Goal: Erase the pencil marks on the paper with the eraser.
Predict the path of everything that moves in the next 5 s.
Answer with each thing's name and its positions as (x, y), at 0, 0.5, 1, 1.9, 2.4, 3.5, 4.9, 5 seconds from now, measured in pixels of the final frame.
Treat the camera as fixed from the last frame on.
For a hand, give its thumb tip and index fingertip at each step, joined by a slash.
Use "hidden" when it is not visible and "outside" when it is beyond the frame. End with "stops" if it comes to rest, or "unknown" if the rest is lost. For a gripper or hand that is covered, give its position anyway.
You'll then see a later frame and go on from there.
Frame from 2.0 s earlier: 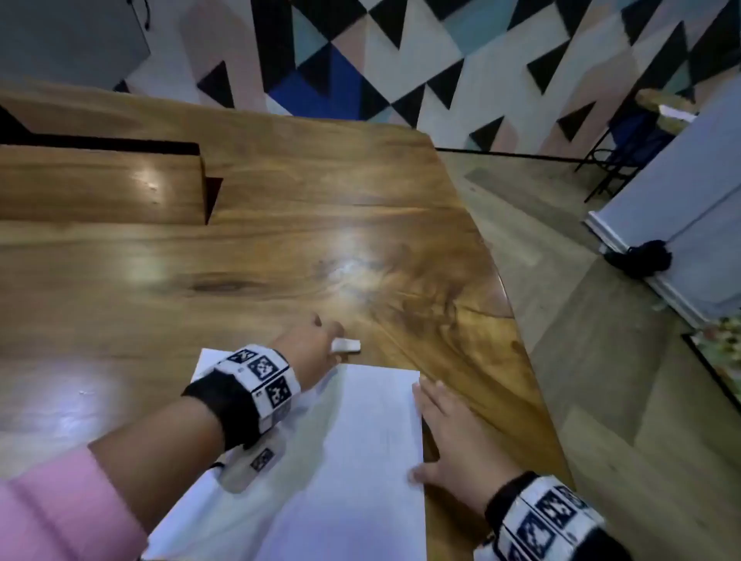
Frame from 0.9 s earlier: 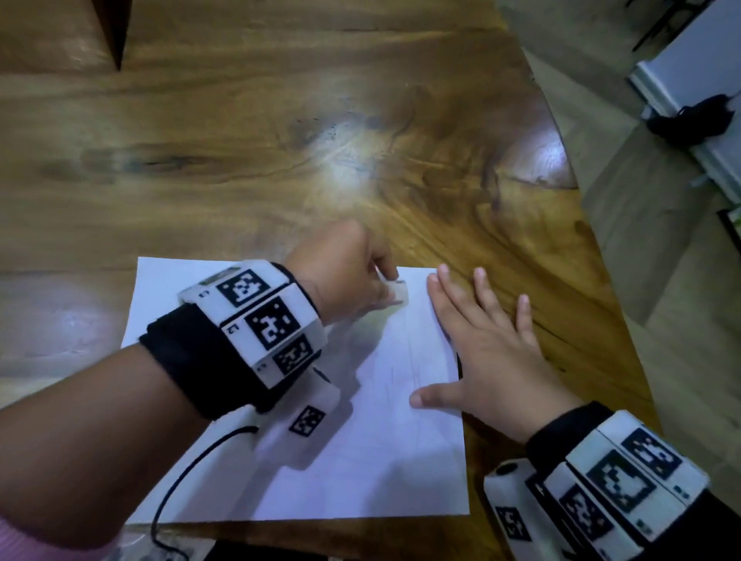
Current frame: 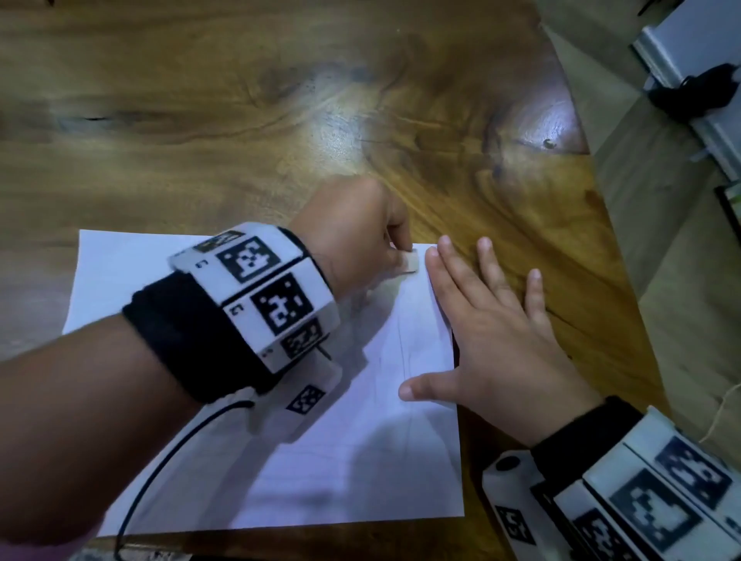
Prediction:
small white eraser: (408, 261) (411, 336) (391, 316) (383, 270) (392, 353) (404, 278) (389, 372) (390, 350)
left hand: (421, 257)/(416, 248) (418, 327)/(414, 325) (402, 311)/(393, 300) (397, 262)/(394, 246) (395, 339)/(394, 337) (417, 266)/(408, 261) (395, 358)/(391, 356) (389, 334)/(391, 332)
right hand: (384, 390)/(428, 235) (383, 391)/(427, 236) (383, 389)/(428, 236) (383, 388)/(428, 235) (381, 390)/(427, 235) (385, 414)/(430, 235) stops

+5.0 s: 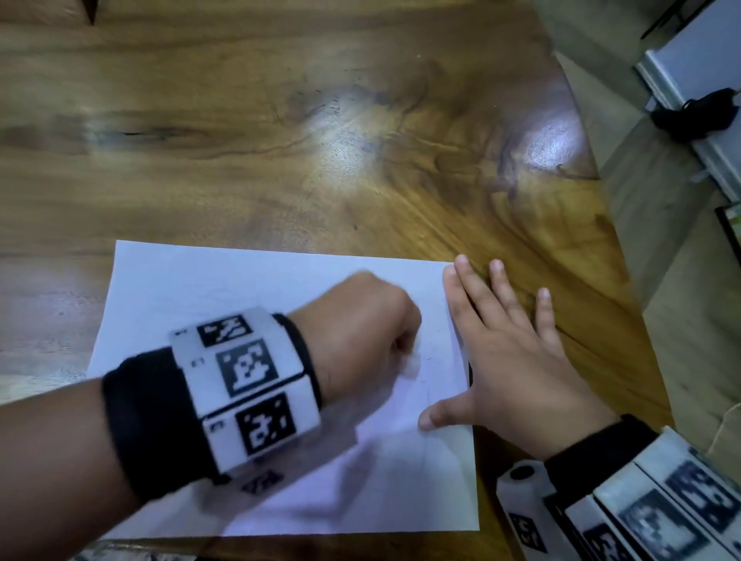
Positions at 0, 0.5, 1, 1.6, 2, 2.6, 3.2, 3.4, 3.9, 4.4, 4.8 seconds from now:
small white eraser: (409, 364) (410, 300) (411, 359) (380, 369) (397, 323) (402, 300) (380, 263) (379, 351) (386, 280) (413, 332) (386, 353)
left hand: (409, 349)/(410, 347) (415, 287)/(414, 286) (400, 346)/(402, 356) (388, 352)/(384, 347) (406, 310)/(397, 304) (403, 283)/(401, 290) (384, 247)/(381, 245) (383, 343)/(380, 334) (393, 272)/(390, 269) (411, 312)/(401, 326) (383, 347)/(378, 347)
right hand: (403, 429)/(448, 258) (402, 429)/(453, 256) (401, 427)/(448, 258) (378, 397)/(405, 251) (378, 395)/(404, 249) (380, 401)/(405, 251) (375, 402)/(408, 249) (375, 401)/(406, 249) (375, 401)/(406, 250) (377, 405)/(405, 253) (376, 401)/(394, 251)

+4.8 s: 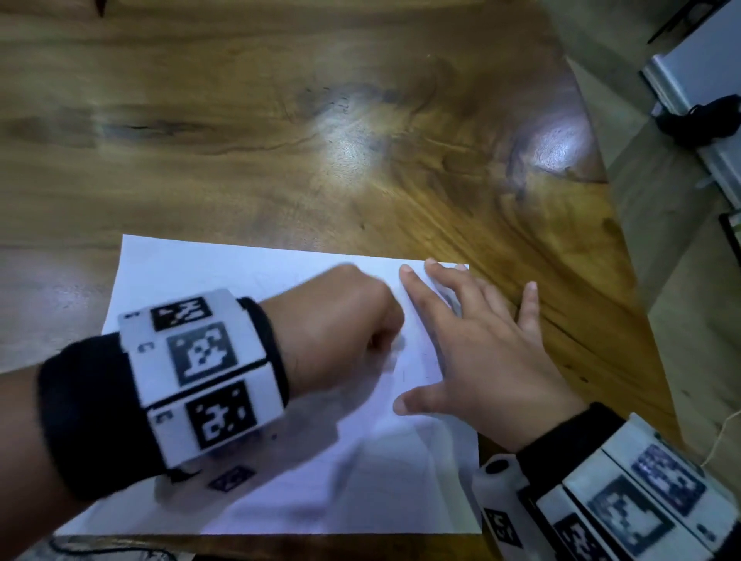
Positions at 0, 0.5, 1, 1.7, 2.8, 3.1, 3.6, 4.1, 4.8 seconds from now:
small white eraser: (391, 353) (385, 355) (394, 282) (382, 291) (378, 270) (386, 297) (379, 297) (367, 366) (383, 318)
left hand: (389, 347)/(383, 347) (381, 334)/(387, 339) (402, 261)/(397, 270) (387, 275)/(388, 277) (382, 264)/(384, 258) (390, 292)/(389, 295) (381, 285)/(376, 292) (360, 358)/(354, 363) (377, 305)/(377, 318)
right hand: (381, 401)/(402, 251) (378, 401)/(401, 251) (379, 402)/(400, 251) (379, 401)/(404, 251) (366, 393)/(396, 251) (366, 392)/(396, 249) (365, 395)/(395, 251) (366, 396)/(388, 255) (365, 394)/(386, 253)

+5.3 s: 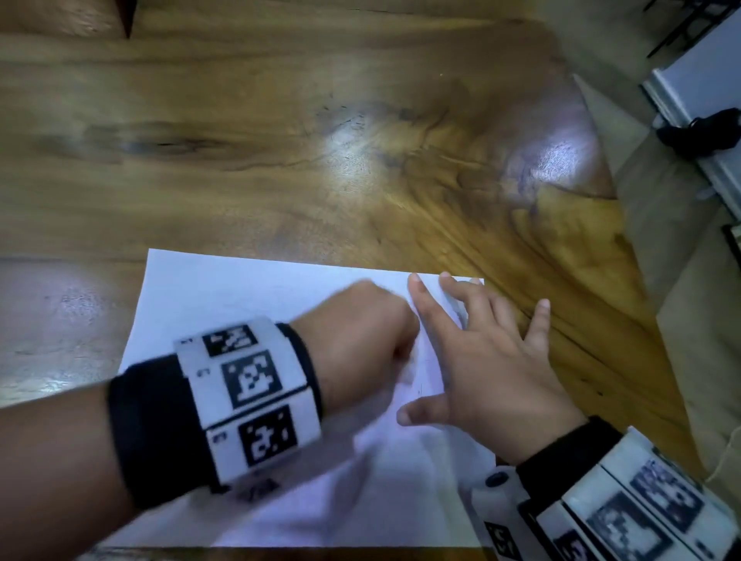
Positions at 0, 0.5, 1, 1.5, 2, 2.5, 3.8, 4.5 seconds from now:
small white eraser: (408, 362) (377, 295) (377, 376) (372, 339) (369, 300) (363, 315) (395, 379) (395, 345)
left hand: (397, 352)/(403, 360) (386, 285)/(384, 286) (388, 370)/(371, 374) (381, 335)/(374, 328) (361, 295)/(370, 295) (361, 303)/(361, 303) (398, 355)/(391, 368) (393, 331)/(389, 344)
right hand: (383, 411)/(412, 264) (385, 410)/(417, 263) (376, 403)/(396, 266) (372, 399)/(398, 267) (370, 399)/(397, 266) (371, 397)/(397, 266) (371, 402)/(398, 268) (377, 421)/(401, 268)

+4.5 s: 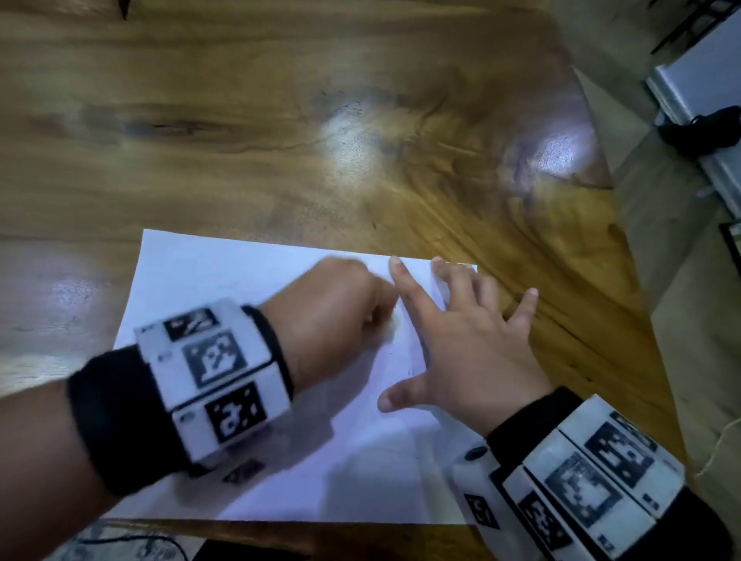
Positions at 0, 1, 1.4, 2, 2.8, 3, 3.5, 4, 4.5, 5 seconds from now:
small white eraser: (386, 327) (356, 309) (355, 348) (365, 264) (332, 300) (335, 268) (329, 343) (324, 313) (321, 284) (313, 302)
left hand: (384, 314)/(380, 326) (356, 299)/(360, 302) (356, 339)/(347, 344) (372, 259)/(367, 253) (342, 299)/(335, 291) (331, 259)/(334, 260) (334, 333)/(332, 328) (319, 307)/(324, 303) (320, 272)/(323, 269) (321, 300)/(306, 301)
right hand: (367, 402)/(394, 251) (367, 401)/(394, 249) (366, 402)/(393, 247) (356, 404)/(373, 246) (355, 400)/(347, 246) stops

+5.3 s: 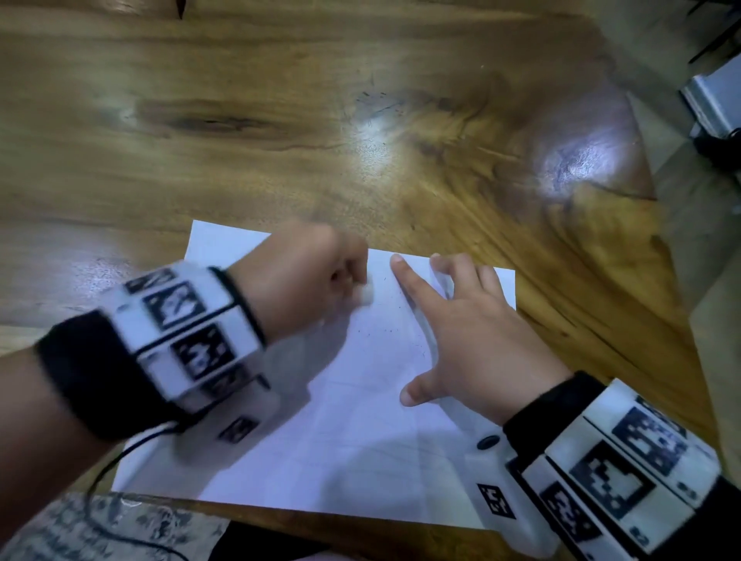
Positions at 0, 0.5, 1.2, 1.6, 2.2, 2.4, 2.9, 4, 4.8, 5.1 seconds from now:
small white eraser: (362, 294) (373, 288) (380, 370) (401, 284) (391, 387) (367, 284) (366, 304) (345, 294) (341, 326) (357, 282)
left hand: (369, 289)/(365, 284) (377, 278)/(377, 276) (381, 363)/(367, 369) (406, 267)/(406, 262) (382, 382)/(381, 388) (372, 277)/(372, 279) (366, 306)/(365, 303) (352, 289)/(343, 287) (346, 321)/(331, 322) (357, 273)/(359, 274)
right hand: (389, 399)/(388, 247) (390, 399)/(387, 247) (407, 403)/(395, 253) (441, 415)/(420, 262) (443, 414)/(421, 261) (437, 412)/(420, 259) (434, 405)/(419, 260) (363, 385)/(371, 254) stops

